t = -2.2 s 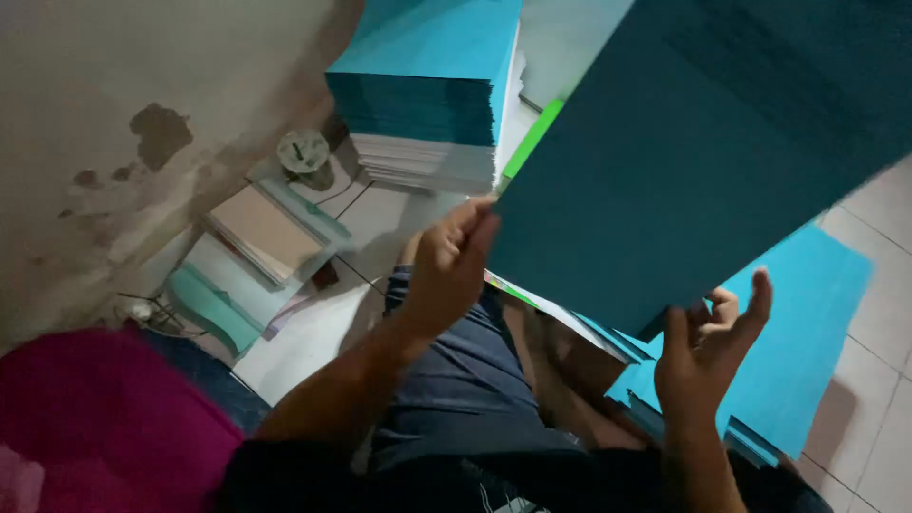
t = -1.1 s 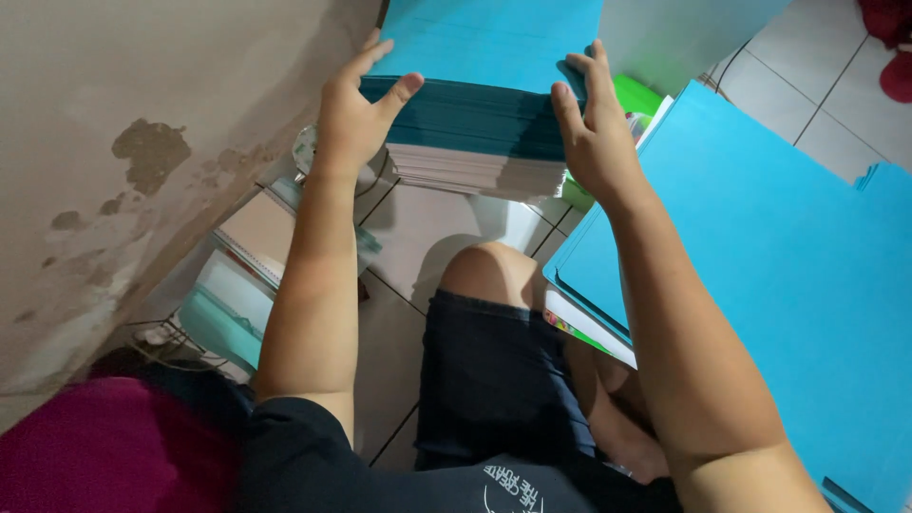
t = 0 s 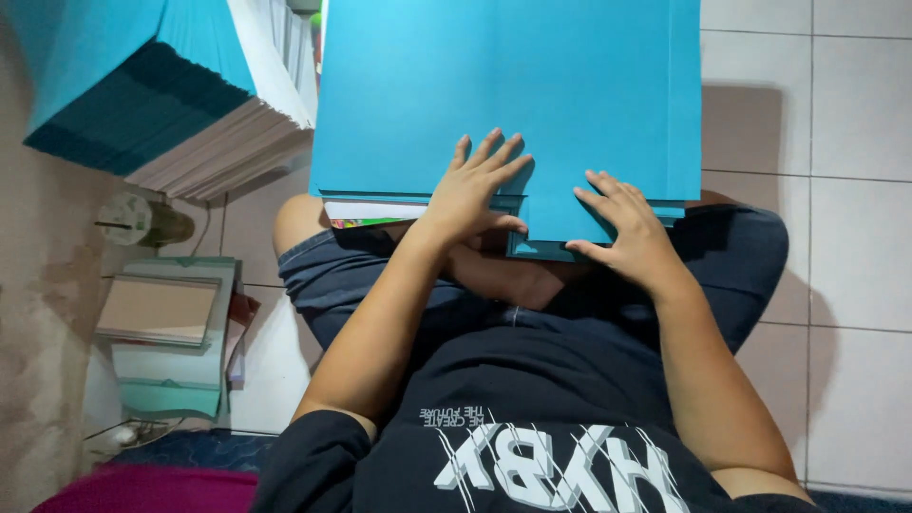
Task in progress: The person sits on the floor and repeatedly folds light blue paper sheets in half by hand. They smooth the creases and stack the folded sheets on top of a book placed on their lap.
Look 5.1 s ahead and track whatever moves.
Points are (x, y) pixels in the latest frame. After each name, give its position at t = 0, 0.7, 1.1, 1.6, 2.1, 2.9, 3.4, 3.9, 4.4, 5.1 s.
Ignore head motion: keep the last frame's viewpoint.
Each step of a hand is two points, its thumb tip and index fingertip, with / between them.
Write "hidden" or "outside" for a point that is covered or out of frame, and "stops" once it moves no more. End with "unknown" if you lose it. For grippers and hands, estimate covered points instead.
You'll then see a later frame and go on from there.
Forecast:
light blue paper folder sheet: (506, 88) (507, 72) (500, 76) (497, 73) (495, 76) (501, 77) (508, 82) (509, 80) (436, 81) (428, 93)
left hand: (525, 233)/(532, 155) (528, 235)/(534, 153) (525, 185)/(532, 156) (536, 181)/(530, 148) (546, 224)/(526, 147) (538, 196)/(522, 141) (526, 191)/(545, 163) (545, 184)/(550, 169) (523, 186)/(531, 155) (543, 224)/(579, 176)
right hand: (568, 248)/(572, 191) (602, 153)/(600, 153) (615, 160)/(603, 156) (606, 154)/(592, 153) (578, 219)/(571, 165) (561, 200)/(559, 171) (541, 178)/(557, 132) (569, 189)/(585, 145) (538, 207)/(528, 178) (576, 193)/(571, 164)

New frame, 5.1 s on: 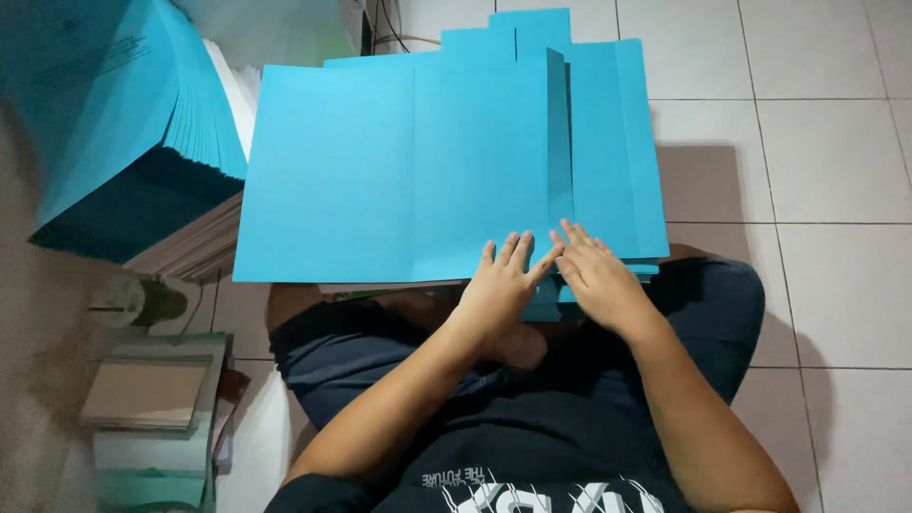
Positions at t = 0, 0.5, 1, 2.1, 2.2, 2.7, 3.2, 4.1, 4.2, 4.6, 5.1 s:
light blue paper folder sheet: (413, 174) (414, 175) (411, 172) (492, 216) (525, 238) (472, 159) (476, 181) (463, 175) (472, 172) (464, 175) (475, 180)
left hand: (528, 289)/(557, 244) (521, 289)/(561, 255) (520, 285)/(555, 253) (588, 393)/(573, 350) (568, 444)/(561, 394) (344, 169)/(327, 155) (505, 247)/(485, 209) (422, 176)/(397, 143) (421, 175)/(391, 143) stops
right hand: (555, 260)/(549, 232) (547, 178)/(558, 140) (548, 177)/(556, 139) (648, 199)/(654, 171) (656, 202)/(662, 176) (592, 154)/(612, 123) (513, 205)/(508, 165) (499, 117)/(512, 82) (523, 126)/(537, 91) (522, 159)/(532, 121) (526, 120)/(534, 85)

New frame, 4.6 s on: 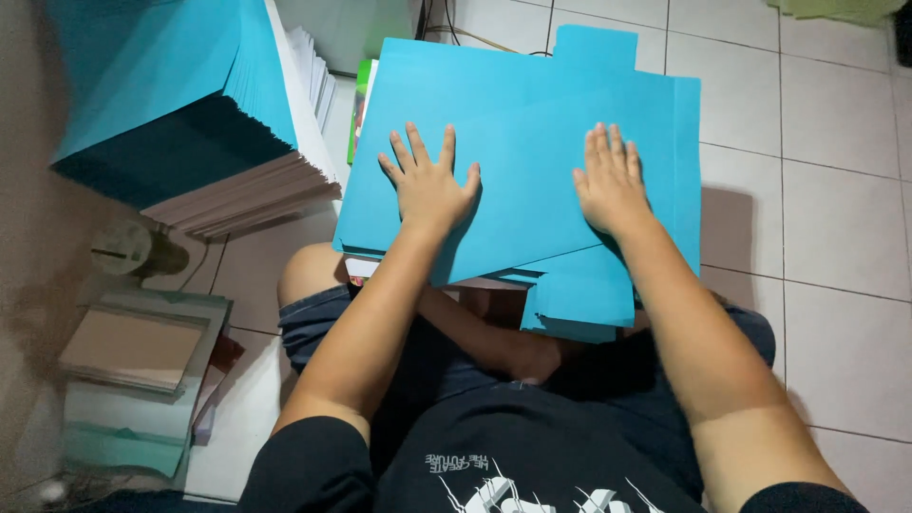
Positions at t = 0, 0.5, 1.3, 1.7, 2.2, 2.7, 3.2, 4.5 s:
light blue paper folder sheet: (516, 178) (524, 185) (516, 184) (584, 115) (136, 62) (115, 54) (145, 58) (150, 52)
light blue paper folder sheet: (470, 74) (470, 74) (470, 74) (470, 74) (470, 74) (470, 74) (470, 74) (528, 167)
left hand: (476, 168)/(444, 131) (473, 164)/(447, 130) (475, 273)/(482, 255) (397, 247)/(401, 221) outside (105, 139)/(60, 111) (117, 136)/(80, 118) (551, 309)/(555, 246)
right hand: (575, 173)/(590, 138) (585, 135)/(597, 102) (587, 204)/(610, 174) (613, 247)/(652, 203) (280, 43)/outside (193, 95)/(206, 44) (210, 94)/(229, 53) (595, 311)/(594, 291)

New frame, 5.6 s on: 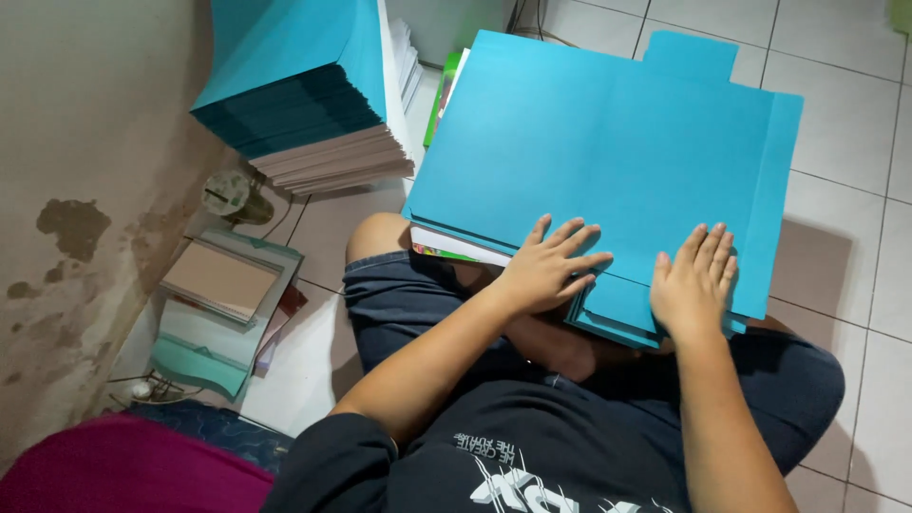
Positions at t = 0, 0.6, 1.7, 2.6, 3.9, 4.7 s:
light blue paper folder sheet: (601, 168) (605, 163) (502, 149) (497, 150) (497, 155) (497, 158)
left hand: (594, 279)/(609, 257) (607, 274)/(609, 257) (568, 250)/(576, 232) (575, 284)/(611, 262) (577, 283)/(613, 262) (585, 284)/(611, 260)
right hand: (662, 257)/(703, 230) (633, 250)/(666, 216) (577, 267)/(574, 240) (614, 272)/(624, 241) (624, 185)/(646, 154) (638, 121)/(657, 94)

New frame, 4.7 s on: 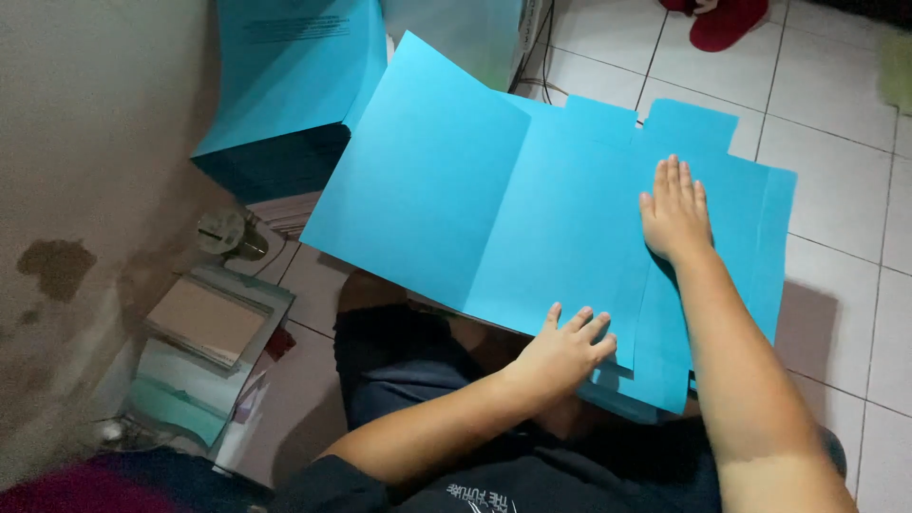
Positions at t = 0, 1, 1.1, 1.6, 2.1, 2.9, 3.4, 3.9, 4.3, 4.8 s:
light blue paper folder sheet: (499, 214) (617, 254) (599, 251) (602, 263) (585, 252) (598, 259) (602, 259) (610, 260) stops
left hand: (586, 359)/(614, 337) (493, 197)/(497, 203) (488, 198)/(488, 188) (602, 338)/(592, 283) (550, 237)/(532, 193) (567, 243)/(531, 191) (559, 233)/(548, 192) (566, 245)/(543, 196) (539, 342)/(575, 305) (515, 318)/(534, 302)
right hand: (642, 194)/(661, 166) (725, 281)/(762, 262) (703, 278)/(731, 248) (599, 303)/(620, 262) (623, 246)/(642, 213) (689, 296)/(705, 256) (561, 224)/(559, 186) (687, 294)/(720, 265) (601, 296)/(640, 267) (799, 341)/(832, 315)

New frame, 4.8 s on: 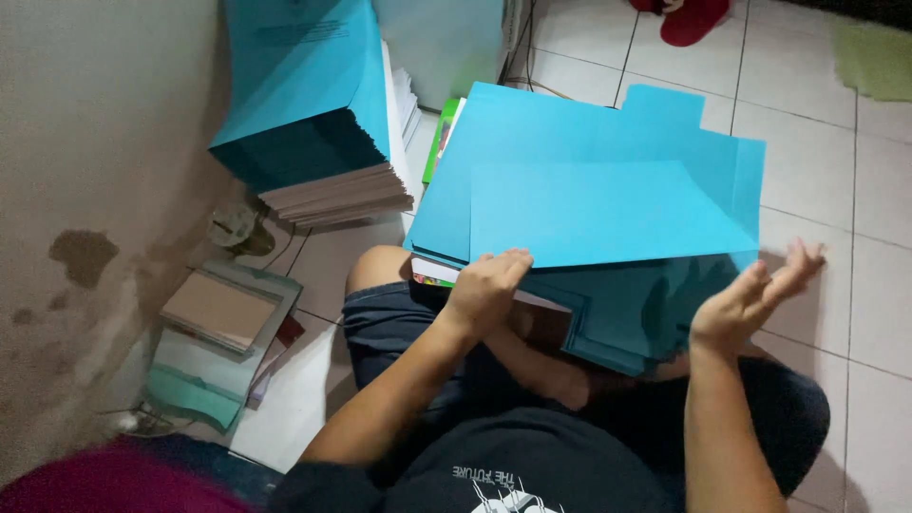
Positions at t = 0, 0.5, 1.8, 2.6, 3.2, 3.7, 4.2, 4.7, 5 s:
light blue paper folder sheet: (598, 214) (547, 108) (328, 107) (279, 77) stops
light blue paper folder sheet: (577, 135) (577, 135) (577, 135) (577, 135) (608, 201) (599, 200) (598, 201) (607, 186) (611, 168)
left hand: (513, 275)/(530, 259) (345, 224)/(370, 222) (244, 127)/(227, 112) (558, 290)/(567, 263) (581, 331)/(603, 263) (581, 334)/(605, 258) (610, 286)/(601, 269) (618, 300)/(608, 277) (620, 326)/(617, 268)
right hand: (767, 267)/(794, 243) (536, 242)/(548, 209) (322, 107)/(338, 85) (618, 321)/(613, 286) (640, 333)/(642, 311) (641, 284)/(641, 250) (611, 269)/(629, 233) (645, 272)/(668, 239) (640, 270)/(662, 235)

